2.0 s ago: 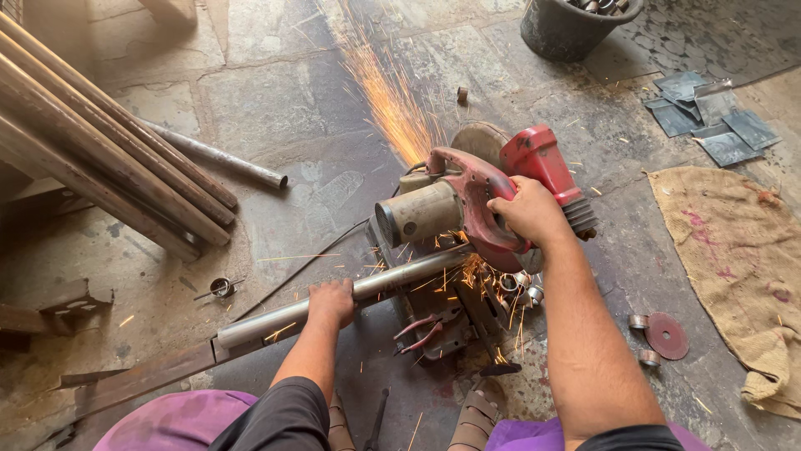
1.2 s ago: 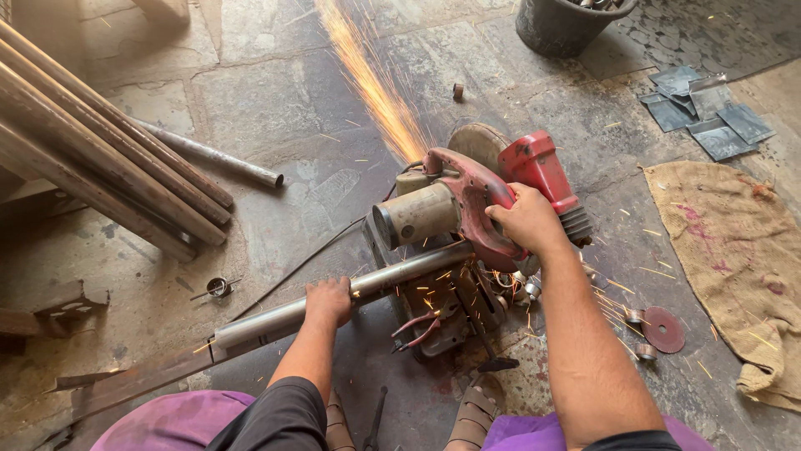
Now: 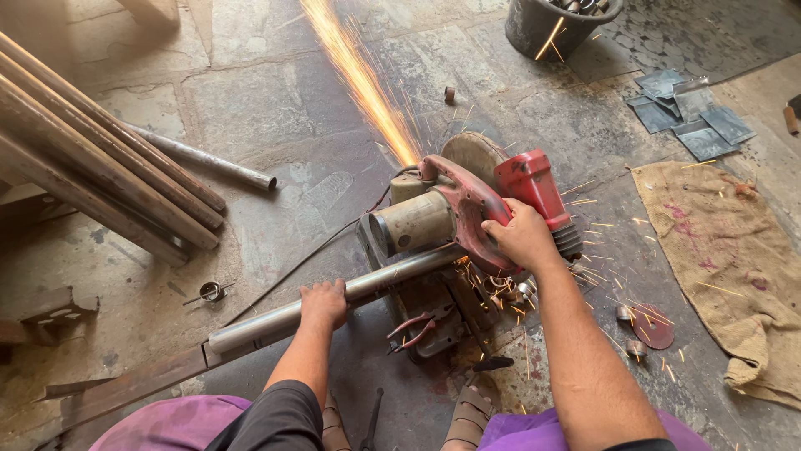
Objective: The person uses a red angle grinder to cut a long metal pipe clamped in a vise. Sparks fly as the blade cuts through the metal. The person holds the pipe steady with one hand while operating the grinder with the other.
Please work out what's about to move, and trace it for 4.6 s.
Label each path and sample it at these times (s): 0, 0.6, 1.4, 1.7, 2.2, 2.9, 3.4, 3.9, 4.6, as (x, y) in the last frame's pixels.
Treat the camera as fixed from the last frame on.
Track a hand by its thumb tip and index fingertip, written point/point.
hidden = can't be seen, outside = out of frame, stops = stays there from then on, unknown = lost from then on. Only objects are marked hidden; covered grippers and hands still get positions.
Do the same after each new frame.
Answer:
red chop saw: (467, 214) (468, 215) (468, 219) (469, 219) (469, 220) (467, 226) (463, 174) stops
right hand: (485, 225)/(493, 208) (486, 230)/(493, 211) (487, 235)/(496, 216) (487, 236)/(496, 217) (489, 238)/(498, 219) (490, 249)/(498, 228) (470, 153)/(476, 153) stops

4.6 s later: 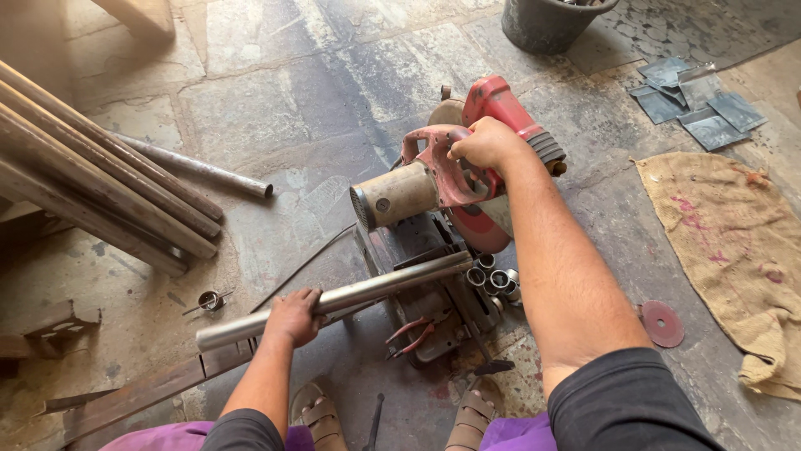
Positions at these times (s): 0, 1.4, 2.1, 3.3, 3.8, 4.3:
long shiny steel pipe: (334, 301) (343, 297) (350, 300) (353, 301) (345, 299) (344, 298)
left hand: (321, 319)/(318, 292) (339, 313)/(330, 289) (471, 327)/(457, 308) (343, 325)/(338, 285) (333, 318)/(324, 294) (334, 315)/(326, 290)
right hand: (454, 158)/(460, 156) (459, 167)/(463, 167) (457, 155)/(464, 152) (458, 156)/(463, 156) (460, 164)/(463, 166) (463, 169)/(467, 171)

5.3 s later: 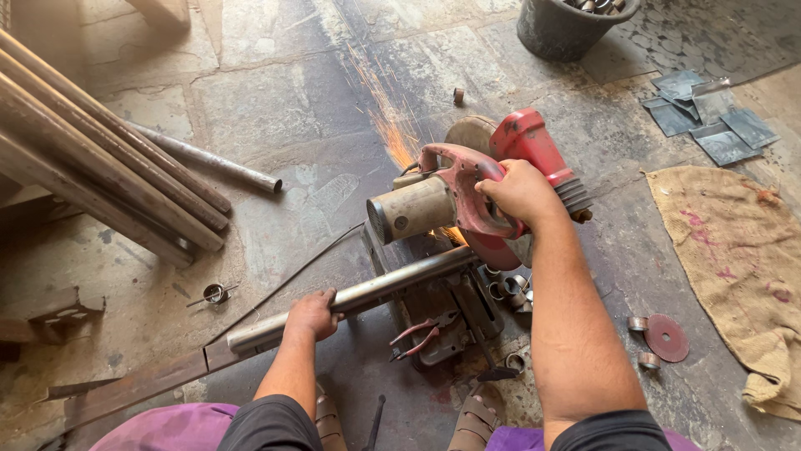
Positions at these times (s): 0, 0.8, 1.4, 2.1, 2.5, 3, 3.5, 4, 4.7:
red chop saw: (466, 195) (469, 198) (469, 199) (470, 201) (470, 202) (470, 205) (470, 206) (473, 210) (474, 213)
right hand: (480, 189)/(484, 186) (487, 205)/(482, 158) (485, 207)/(481, 160) (484, 209)/(484, 161) (484, 212)/(485, 164) (482, 216)/(496, 166) (481, 221)/(494, 179) (485, 227)/(492, 188) (489, 234)/(495, 197)

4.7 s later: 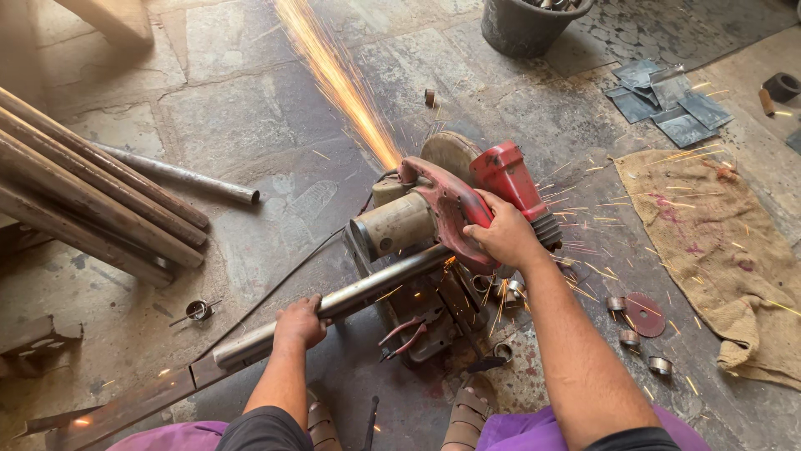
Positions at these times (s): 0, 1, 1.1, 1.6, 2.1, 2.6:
right hand: (465, 232)/(468, 195) (471, 241)/(473, 201) (471, 242)/(473, 202) (472, 246)/(474, 204) stops

